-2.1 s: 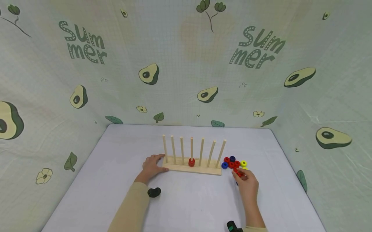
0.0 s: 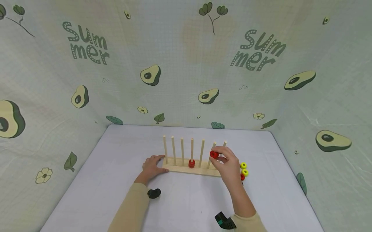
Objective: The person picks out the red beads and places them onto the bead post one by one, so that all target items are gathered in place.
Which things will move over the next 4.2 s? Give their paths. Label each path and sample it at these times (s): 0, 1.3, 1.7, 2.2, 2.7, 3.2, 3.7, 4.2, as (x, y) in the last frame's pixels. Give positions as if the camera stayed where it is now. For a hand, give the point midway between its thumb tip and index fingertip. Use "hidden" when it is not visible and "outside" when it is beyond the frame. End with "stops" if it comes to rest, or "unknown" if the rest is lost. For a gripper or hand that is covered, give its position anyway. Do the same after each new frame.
red ring bead: (214, 155) (205, 141) (201, 141) (197, 140) (195, 140) stops
right hand: (212, 155) (205, 143) (201, 142) (197, 142) (195, 141) (194, 140) stops

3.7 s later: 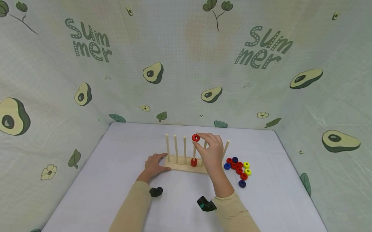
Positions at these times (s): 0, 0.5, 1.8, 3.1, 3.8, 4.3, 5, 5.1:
red ring bead: (196, 138) (196, 138) (195, 139) (194, 159) stops
right hand: (196, 139) (195, 139) (194, 140) (198, 144) (204, 150) (212, 154) (227, 156) (228, 156)

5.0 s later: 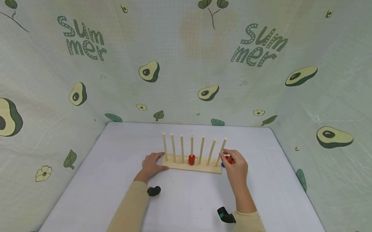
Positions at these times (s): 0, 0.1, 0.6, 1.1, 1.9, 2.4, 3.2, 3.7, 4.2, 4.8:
red ring bead: (240, 174) (240, 174) (240, 174) (240, 174) (240, 174) (240, 173) (243, 171) (243, 172) (242, 169) (234, 169)
right hand: (224, 154) (225, 154) (235, 158) (242, 163) (246, 171) (246, 174) (244, 176) (244, 176) (243, 172) (233, 171)

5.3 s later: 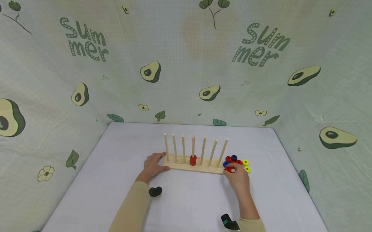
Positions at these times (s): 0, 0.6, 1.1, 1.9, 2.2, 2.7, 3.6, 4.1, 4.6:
red ring bead: (228, 169) (222, 166) (217, 162) (210, 154) (207, 151) (205, 145) (201, 134) (198, 133) (196, 134)
right hand: (228, 170) (221, 166) (218, 161) (210, 151) (208, 148) (206, 142) (200, 133) (197, 133) (194, 135)

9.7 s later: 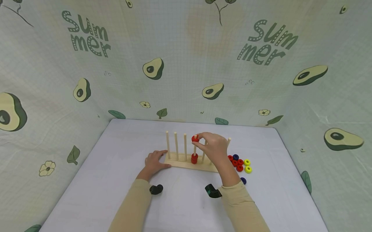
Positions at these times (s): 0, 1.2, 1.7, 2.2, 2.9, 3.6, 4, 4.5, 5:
red ring bead: (195, 139) (195, 154) stops
right hand: (197, 140) (199, 144) (209, 148) (219, 152) (231, 155) (236, 159) (238, 160) (241, 164) (241, 167)

